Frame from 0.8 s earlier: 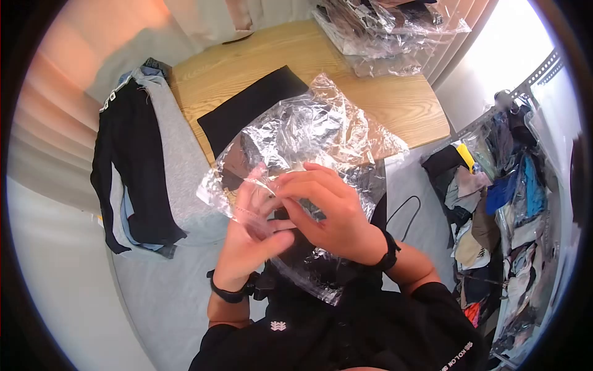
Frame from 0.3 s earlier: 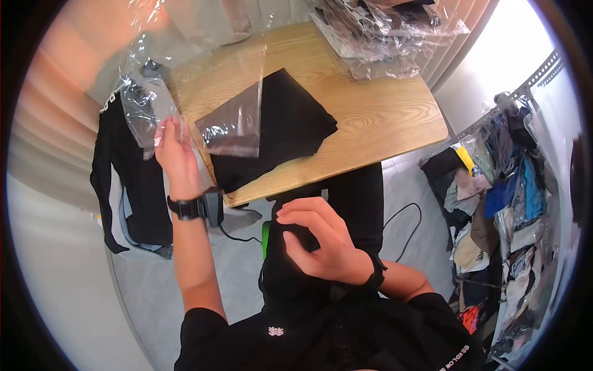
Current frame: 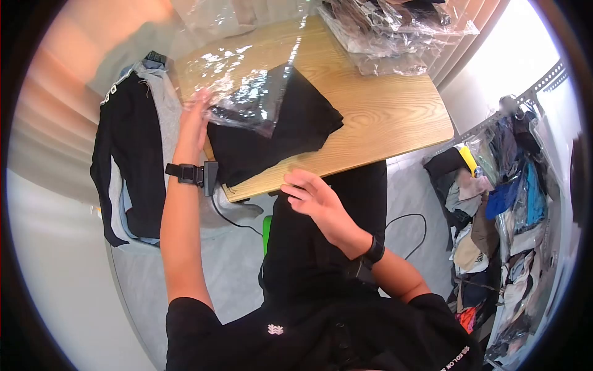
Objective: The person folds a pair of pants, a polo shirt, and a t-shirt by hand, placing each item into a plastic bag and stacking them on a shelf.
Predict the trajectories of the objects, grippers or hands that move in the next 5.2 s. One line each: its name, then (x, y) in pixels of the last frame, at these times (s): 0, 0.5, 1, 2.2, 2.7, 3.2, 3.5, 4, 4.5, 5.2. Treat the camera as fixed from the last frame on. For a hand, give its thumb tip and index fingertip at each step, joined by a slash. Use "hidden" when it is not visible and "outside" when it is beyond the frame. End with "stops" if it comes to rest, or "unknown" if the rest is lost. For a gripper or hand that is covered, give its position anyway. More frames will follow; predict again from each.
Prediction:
clear plastic bag: (243, 65) (299, 79) (283, 93) (320, 116) (313, 119) (322, 124) (304, 119) (304, 138) stops
folded black pants: (271, 125) (274, 132) (284, 163) (366, 222) (367, 200) (355, 164) (326, 118) (306, 143) (299, 141) (293, 122)
left hand: (207, 93)/(208, 90) (233, 131)/(218, 122) (274, 189)/(267, 156) (320, 166)/(318, 152) (311, 155)/(310, 151) (326, 178)/(340, 168) (321, 196)/(336, 185) (307, 231)/(301, 227) (308, 194)/(317, 192) (308, 204)/(306, 187)
right hand: (297, 202)/(294, 174) (304, 159)/(309, 135) (309, 164)/(305, 148) (395, 247)/(391, 234) (389, 232)/(383, 211) (360, 182)/(362, 156) (325, 130)/(334, 100) (344, 140)/(366, 110) (336, 148)/(354, 108) (304, 160)/(308, 131)

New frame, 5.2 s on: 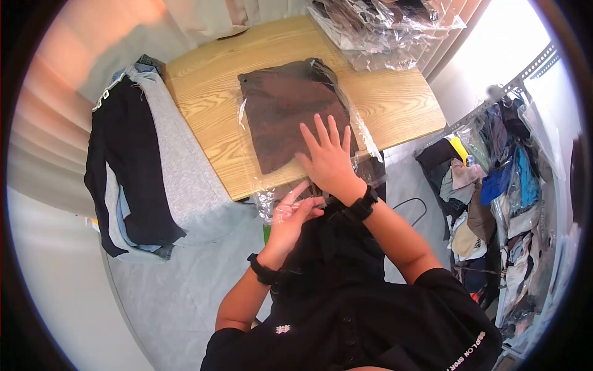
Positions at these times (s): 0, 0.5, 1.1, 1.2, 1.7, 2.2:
clear plastic bag: (304, 130) (305, 144) (316, 147) (319, 151) (323, 153) (339, 187)
folded black pants: (296, 116) (301, 130) (314, 126) (315, 134) (319, 142) (337, 183)
left hand: (312, 198)/(307, 181) (322, 210)/(312, 182) (339, 243)/(347, 215) (322, 240)/(329, 219) (322, 195)/(324, 194) (338, 235)/(345, 211)
right hand: (305, 155)/(308, 126) (344, 228)/(324, 222) (362, 166)/(351, 170) (369, 170)/(360, 172) (377, 171)/(361, 171) (381, 182)/(371, 170)

